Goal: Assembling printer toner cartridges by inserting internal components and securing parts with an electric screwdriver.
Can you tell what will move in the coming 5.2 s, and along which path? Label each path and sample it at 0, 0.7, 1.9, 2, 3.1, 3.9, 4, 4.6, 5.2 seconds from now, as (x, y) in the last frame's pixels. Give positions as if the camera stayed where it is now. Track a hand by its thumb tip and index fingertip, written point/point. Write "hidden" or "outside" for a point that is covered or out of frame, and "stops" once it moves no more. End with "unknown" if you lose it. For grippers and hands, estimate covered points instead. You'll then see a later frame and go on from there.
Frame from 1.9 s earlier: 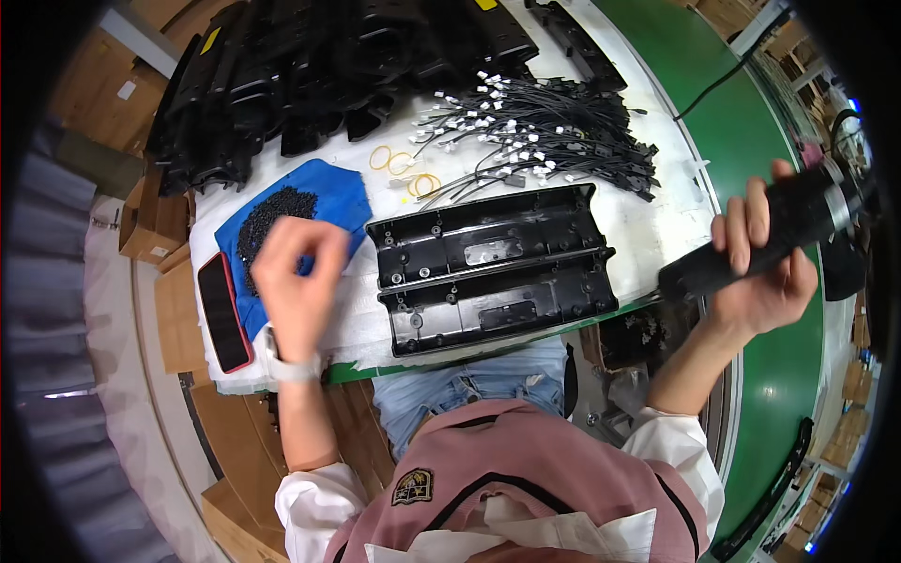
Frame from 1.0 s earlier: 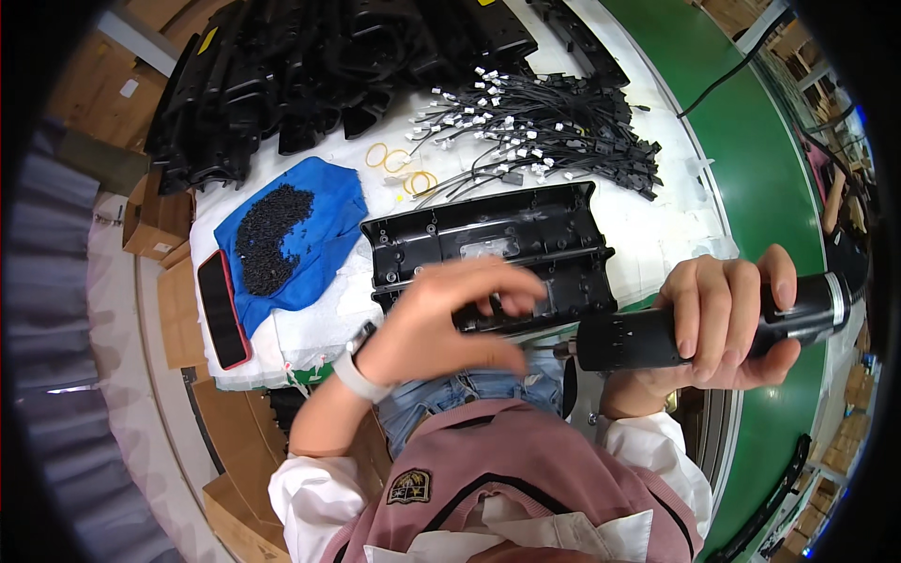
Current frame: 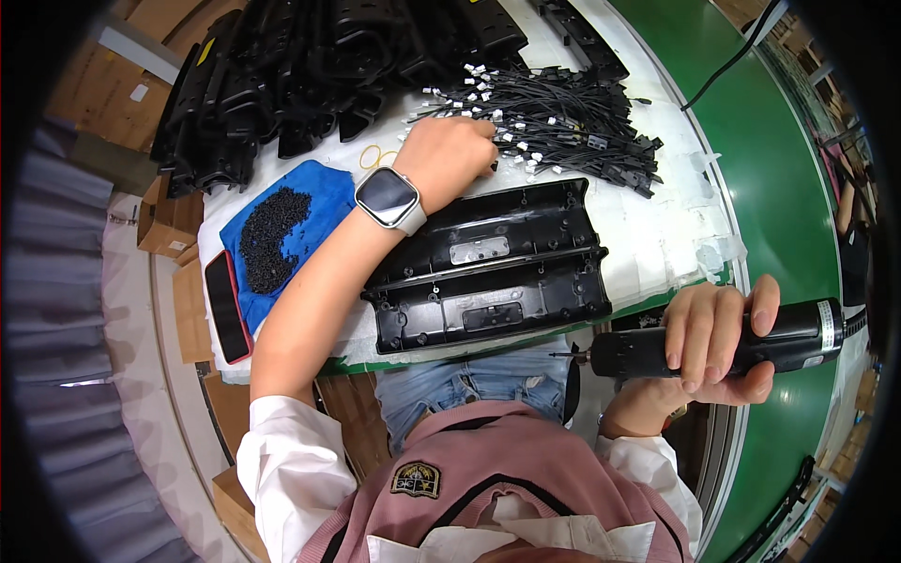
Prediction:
black electric screwdriver: (718, 345) (710, 341) (559, 275) (559, 276) (527, 316) (601, 343) (593, 338) (577, 318) (554, 310)
black cable with white connector: hidden (338, 175) (389, 244) (389, 244) (391, 233) (386, 246) stops
left hand: (484, 167)/(476, 158) (463, 149)/(465, 139) (487, 249)/(481, 244) (487, 249)/(481, 244) (476, 242)/(474, 241) (272, 220)/(268, 217) (273, 221)/(270, 215) (398, 284)/(393, 269) (425, 303)/(411, 287)
right hand: (765, 379)/(764, 316) (764, 381)/(766, 310) (559, 382)/(568, 265) (560, 382)/(568, 265) (496, 367)/(522, 276) (584, 416)/(618, 314) (581, 415)/(616, 309) (689, 467)/(723, 332) (649, 439)/(666, 295)

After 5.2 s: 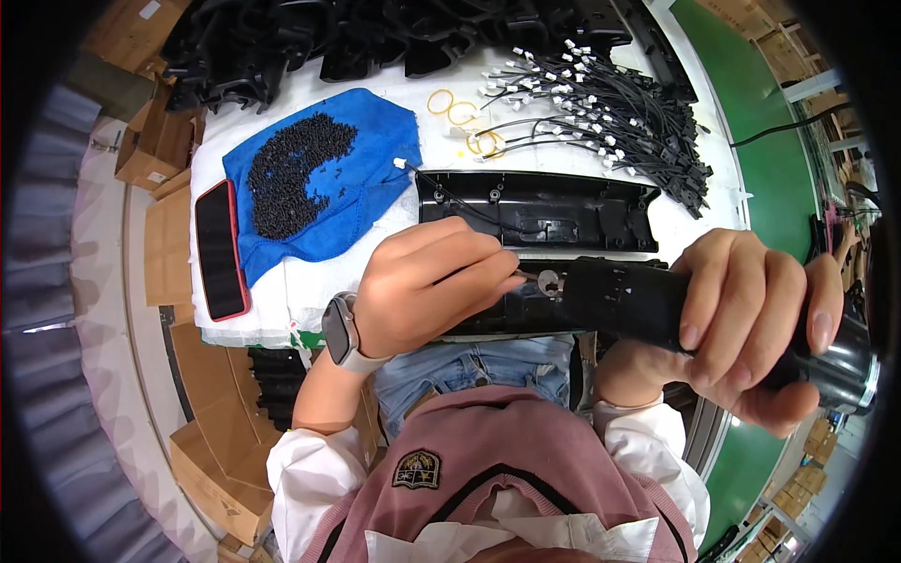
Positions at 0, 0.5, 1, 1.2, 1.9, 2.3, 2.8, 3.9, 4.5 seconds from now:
black electric screwdriver: (725, 324) (732, 294) (700, 298) (690, 288) (706, 285) (733, 321) (740, 353) (753, 404) (748, 398)
left hand: (505, 280)/(505, 260) (501, 263)/(501, 245) (498, 245)/(484, 240) (499, 249)/(485, 244) (493, 242)/(488, 236) (538, 304)/(545, 288) (549, 320)/(554, 305) (720, 97)/(708, 91) (675, 98)/(676, 91)
right hand: (788, 427)/(817, 332) (789, 369)/(802, 278) (677, 377)/(707, 272) (661, 362)/(692, 267) (659, 338)/(702, 249) (803, 382)/(807, 320) (788, 416)/(799, 353) (769, 437)/(779, 405) (765, 428)/(774, 392)

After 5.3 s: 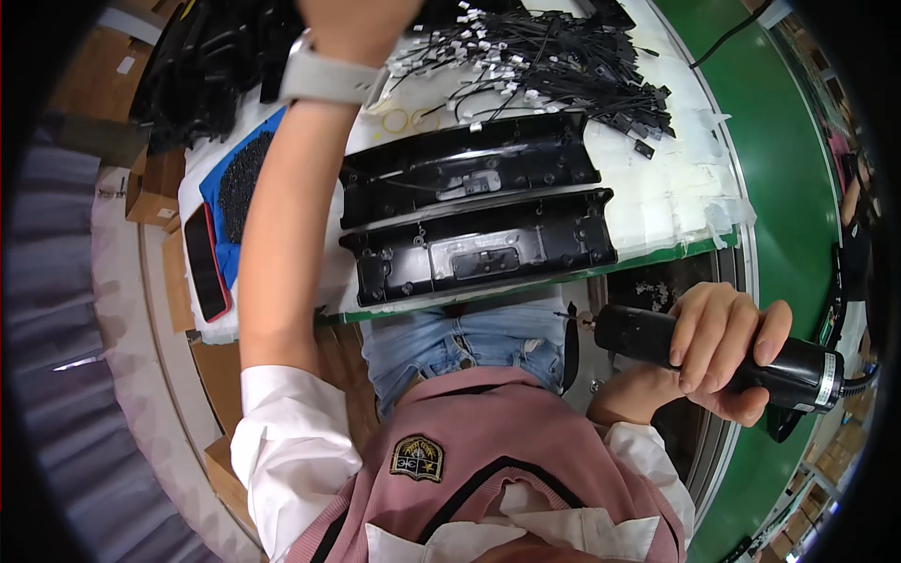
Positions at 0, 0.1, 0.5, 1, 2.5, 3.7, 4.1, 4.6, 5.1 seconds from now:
black electric screwdriver: (718, 353) (713, 359) (698, 374) (706, 385) (540, 389) (537, 335) (561, 349) (611, 358) (652, 387)
left hand: outside outside outside (495, 274)/(497, 258) (490, 274)/(487, 269) (480, 291)/(482, 282) (476, 288)/(476, 281) (480, 314)/(477, 279) (449, 322)/(438, 313)
right hand: (753, 417)/(768, 349) (749, 425)/(764, 356) (721, 444)/(741, 375) (735, 491)/(775, 423) (502, 475)/(511, 412) (527, 469)/(527, 360) (540, 538)/(540, 390) (660, 549)/(669, 428) (744, 459)/(765, 472)

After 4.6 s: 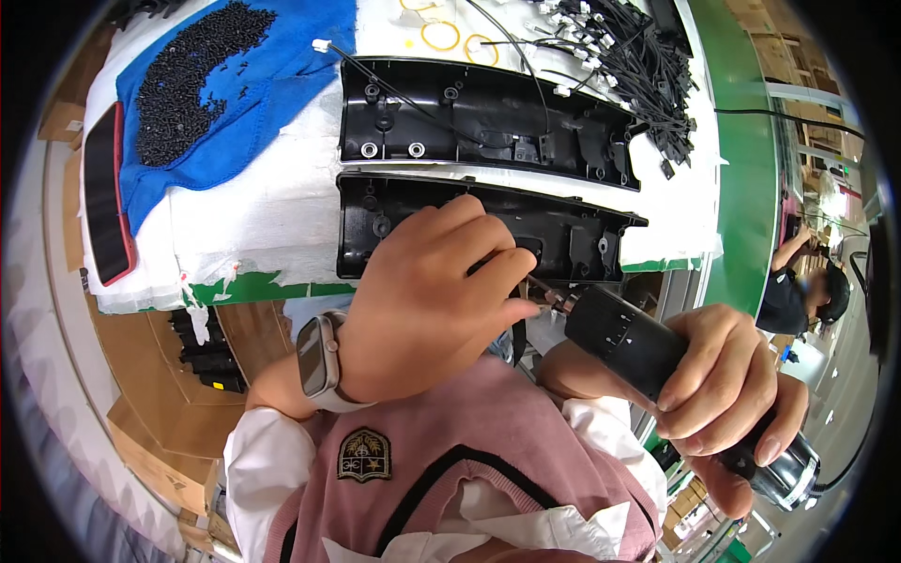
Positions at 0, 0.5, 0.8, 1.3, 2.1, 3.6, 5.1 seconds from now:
black electric screwdriver: (690, 391) (709, 414) (702, 424) (692, 421) (658, 421) (647, 402) (718, 396)
left hand: (505, 304)/(523, 268) (481, 315)/(479, 306) (495, 349)/(495, 335) (501, 364)/(509, 344) (491, 306)/(511, 264) (497, 292)/(503, 274) (208, 57)/(195, 62)
right hand: (725, 523)/(761, 455) (763, 465)/(780, 473) (759, 470)/(767, 490) (749, 474)/(755, 478) (680, 483)/(685, 496) (653, 466)/(669, 479) (731, 409)/(727, 404)

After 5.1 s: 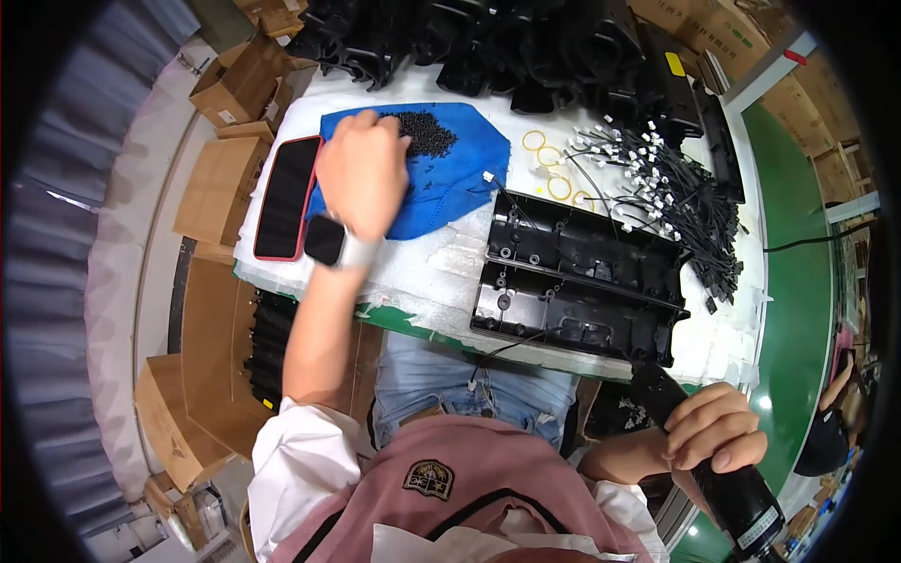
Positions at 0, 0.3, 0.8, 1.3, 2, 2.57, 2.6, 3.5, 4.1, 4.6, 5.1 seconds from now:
black electric screwdriver: (711, 453) (710, 444) (703, 443) (722, 441) (710, 444) (698, 450) (695, 453) (667, 453) (661, 431) (733, 291) (742, 284)
left hand: (402, 147)/(392, 146) (389, 137)/(379, 137) (389, 148)/(378, 148) (475, 213)/(467, 217) (542, 376)/(553, 369) (553, 398)/(573, 355) (553, 386)/(572, 347) (545, 354)/(556, 338) (544, 349)/(554, 336) (548, 353)/(555, 341) (534, 352)/(546, 340)
right hand: (723, 465)/(719, 460) (709, 517)/(717, 435) (715, 496)/(707, 433) (763, 483)/(745, 450) (771, 480)/(749, 449) (748, 478)/(739, 469) (739, 484)/(731, 473) (654, 467)/(650, 457) (667, 455)/(645, 420) (739, 265)/(756, 255) (636, 207)/(648, 217)

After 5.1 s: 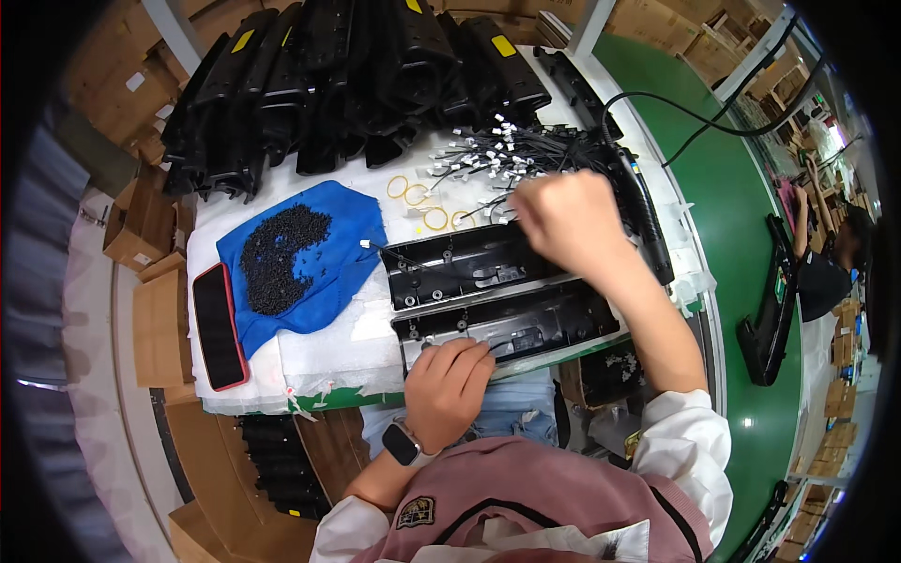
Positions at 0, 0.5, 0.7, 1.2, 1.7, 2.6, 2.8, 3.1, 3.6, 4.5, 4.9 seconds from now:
black plastic cartridge shell: (479, 262) (479, 262) (514, 240) (522, 281) (261, 443) hidden hidden hidden hidden hidden hidden
black plastic cartridge shell: (507, 327) (509, 271) (516, 277) (523, 311) (262, 464) hidden hidden hidden hidden hidden hidden
black cartridge shell with yellow label: (508, 65) (508, 65) (508, 65) (508, 65) (508, 65) (508, 65) (508, 65) (508, 65) (509, 58) (536, 45) (569, 67)
left hand: (483, 372)/(487, 358) (463, 284)/(461, 251) (456, 287)/(450, 237) (474, 316)/(470, 285) (290, 469)/(276, 461) (381, 474)/(383, 474) (374, 512)/(384, 519) (306, 462)/(305, 459) (290, 365)/(287, 356) (350, 320)/(349, 312) (356, 320)/(356, 314)
right hand: (520, 201)/(535, 205) (603, 178)/(605, 171) (616, 231)/(618, 225) (670, 287)/(670, 272) (348, 353)/(341, 344) (307, 335)/(310, 332) (291, 369)/(286, 367) (330, 372)/(320, 366) (510, 78)/(538, 67) (537, 72)/(561, 72) (499, 57)/(515, 56)

